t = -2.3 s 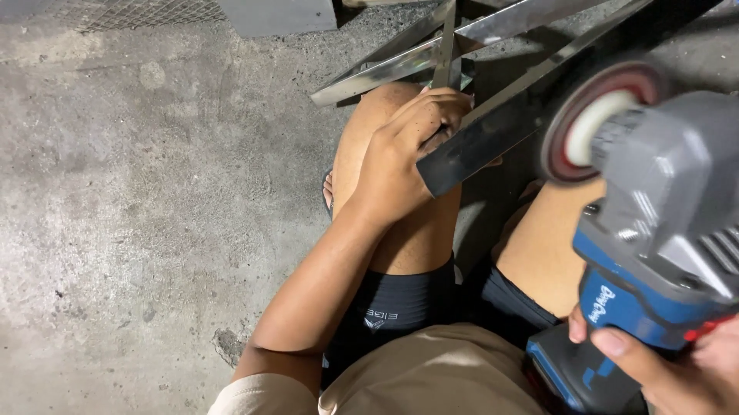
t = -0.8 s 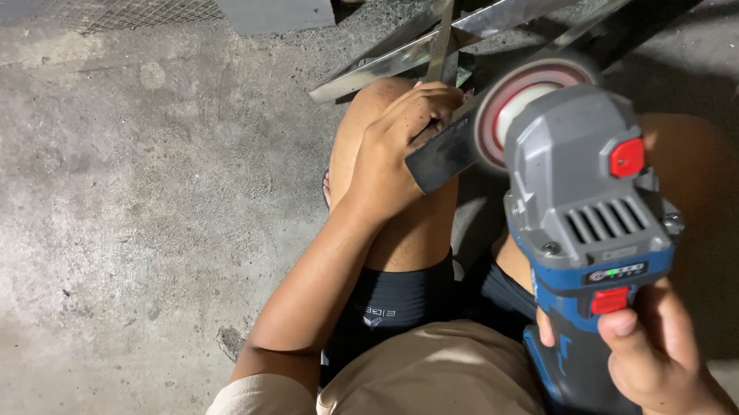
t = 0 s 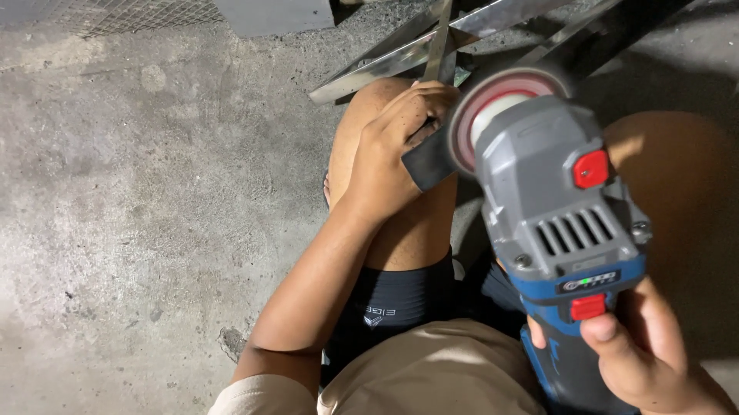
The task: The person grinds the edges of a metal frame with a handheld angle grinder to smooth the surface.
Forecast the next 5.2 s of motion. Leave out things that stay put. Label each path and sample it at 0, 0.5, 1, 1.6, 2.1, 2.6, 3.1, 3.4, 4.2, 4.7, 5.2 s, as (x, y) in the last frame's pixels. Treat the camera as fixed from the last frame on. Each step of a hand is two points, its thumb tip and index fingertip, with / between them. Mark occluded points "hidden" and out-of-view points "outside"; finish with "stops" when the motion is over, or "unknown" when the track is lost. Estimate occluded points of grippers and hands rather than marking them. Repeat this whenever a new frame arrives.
blue and gray angle grinder: (563, 240) (593, 218) (601, 232) (567, 233) (581, 218) (570, 220) (543, 240) (585, 218) (557, 226) (558, 222) (572, 208)
welded metal frame: (502, 60) (491, 60) (497, 61) (494, 55) (491, 54) (489, 46) (501, 52) (481, 55) (490, 44) (478, 41) (468, 56)
right hand: (589, 326)/(565, 271) (600, 305)/(582, 247) (650, 312)/(616, 273) (609, 308)/(566, 264) (623, 298)/(581, 256) (618, 293)/(563, 263) (598, 313)/(544, 298) (627, 297)/(592, 254) (611, 301)/(556, 276) (602, 300)/(554, 254) (609, 286)/(568, 234)

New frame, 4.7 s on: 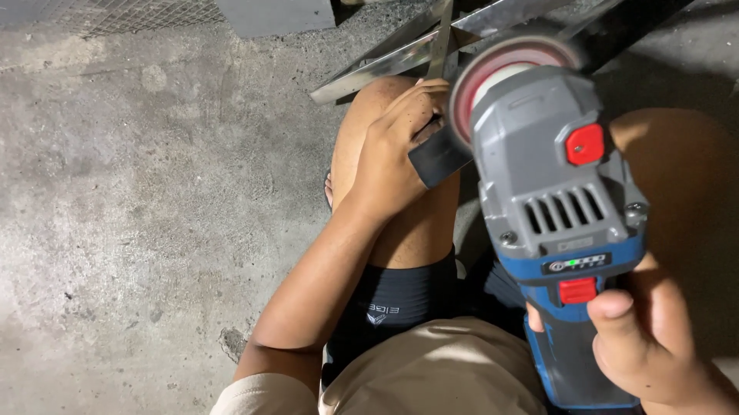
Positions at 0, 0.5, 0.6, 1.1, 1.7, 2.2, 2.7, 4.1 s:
blue and gray angle grinder: (559, 219) (572, 205) (557, 211) (575, 199) (593, 180) (570, 196) (584, 186) (565, 202)
welded metal frame: (479, 41) (470, 56) (461, 46) (472, 56) (476, 63) (456, 51) (467, 55) (457, 48)
right hand: (603, 296)/(555, 252) (609, 282)/(569, 232) (600, 289)/(556, 241) (609, 280)/(574, 229) (629, 252)/(585, 213) (616, 269)/(580, 229) (623, 262)/(578, 212) (606, 278)/(574, 241)

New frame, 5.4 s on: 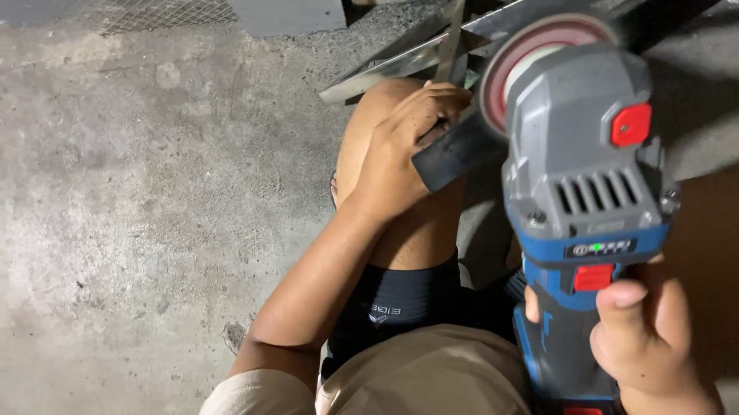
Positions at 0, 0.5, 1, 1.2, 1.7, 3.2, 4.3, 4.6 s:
blue and gray angle grinder: (584, 210) (608, 202) (572, 218) (575, 216) (595, 205) (644, 228) (597, 217) (562, 230)
welded metal frame: (479, 55) (506, 61) (507, 39) (498, 45) (493, 61) (530, 60) (520, 51) (525, 39)
left hand: (468, 136)/(456, 125) (474, 141)/(456, 130) (474, 145)/(461, 128) (473, 141)/(460, 129) (474, 139)/(458, 128) (472, 126)/(460, 126) (485, 143)/(465, 123) (472, 137)/(462, 126)
right hand: (620, 287)/(581, 252) (646, 270)/(564, 245) (600, 305)/(571, 251) (598, 303)/(576, 248) (617, 292)/(602, 241) (610, 301)/(587, 248) (629, 285)/(594, 236) (605, 300)/(561, 239)

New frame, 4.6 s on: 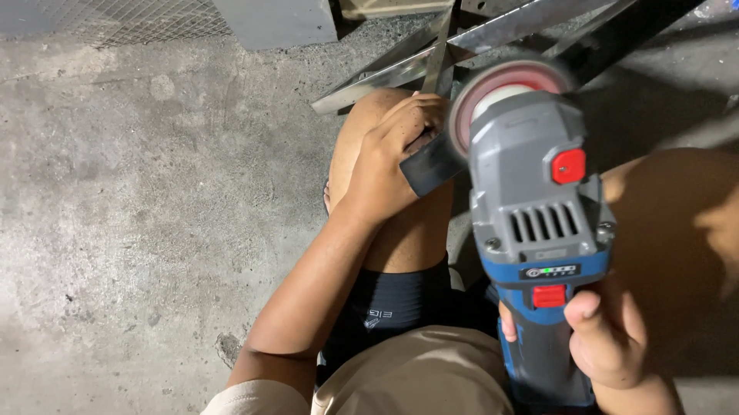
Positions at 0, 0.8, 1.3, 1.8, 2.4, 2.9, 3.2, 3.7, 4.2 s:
blue and gray angle grinder: (540, 234) (541, 225) (521, 234) (527, 229) (533, 227) (547, 219) (531, 228) (705, 227) outside
welded metal frame: (499, 51) (493, 43) (504, 46) (501, 44) (499, 44) (493, 39) (520, 44) (548, 60) (564, 49)
left hand: (452, 145)/(442, 135) (452, 142)/(441, 132) (448, 147)/(446, 119) (455, 145)/(449, 125) (453, 146)/(444, 131) (462, 147)/(444, 134) (456, 144)/(452, 115) (485, 149)/(457, 133) (479, 144)/(461, 114)
right hand: (582, 302)/(540, 243) (586, 286)/(528, 237) (570, 292)/(527, 228) (576, 290)/(530, 231) (584, 283)/(527, 226) (593, 277)/(532, 236) (586, 283)/(527, 233) outside/(668, 194) outside/(687, 200)

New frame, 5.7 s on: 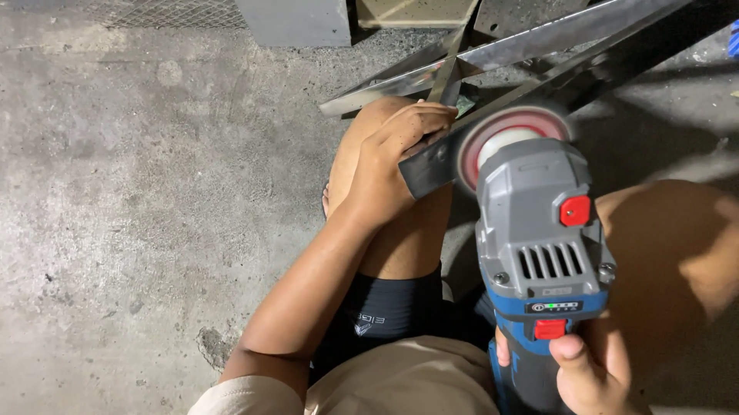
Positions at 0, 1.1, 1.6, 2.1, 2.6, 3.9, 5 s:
blue and gray angle grinder: (543, 267) (555, 255) (548, 257) (537, 261) (554, 251) (571, 243) (523, 266)
welded metal frame: (520, 78) (523, 78) (522, 81) (525, 81) (520, 73) (503, 78) (521, 82)
left hand: (453, 138)/(452, 126) (459, 155)/(448, 141) (458, 150)/(451, 137) (462, 157)/(453, 136) (462, 155)/(452, 139) (463, 156)/(454, 141) (467, 154)/(467, 128)
right hand: (565, 336)/(542, 285) (569, 330)/(552, 276) (577, 331)/(541, 279) (566, 336)/(536, 286) (576, 324)/(553, 272) (597, 313)/(549, 256) (565, 344)/(526, 298)

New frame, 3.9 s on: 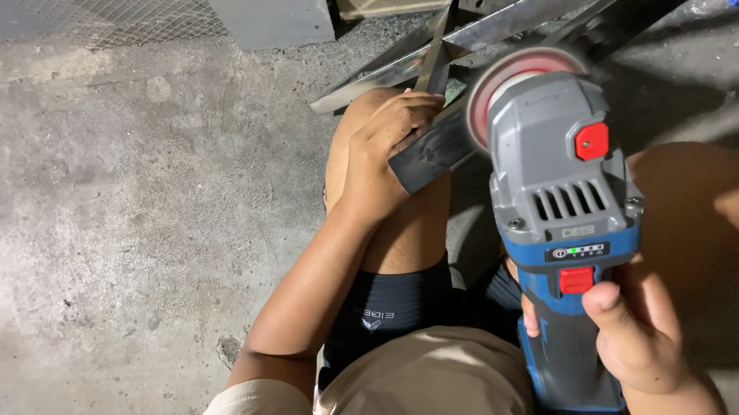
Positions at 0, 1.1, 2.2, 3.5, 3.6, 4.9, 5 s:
blue and gray angle grinder: (562, 221) (516, 249) (569, 228) (526, 247) (519, 251) (619, 243) (639, 249)
welded metal frame: (479, 60) (498, 62) (481, 66) (499, 63) (497, 64) (497, 79) (504, 80)
left hand: (447, 144)/(437, 130) (452, 141)/(449, 115) (458, 140)/(445, 131) (459, 140)/(451, 115) stops
right hand: (594, 290)/(543, 237) (564, 324)/(523, 281) (596, 302)/(557, 238) (569, 324)/(533, 275) (566, 329)/(536, 289) (651, 334)/(628, 244) (670, 337)/(635, 244)

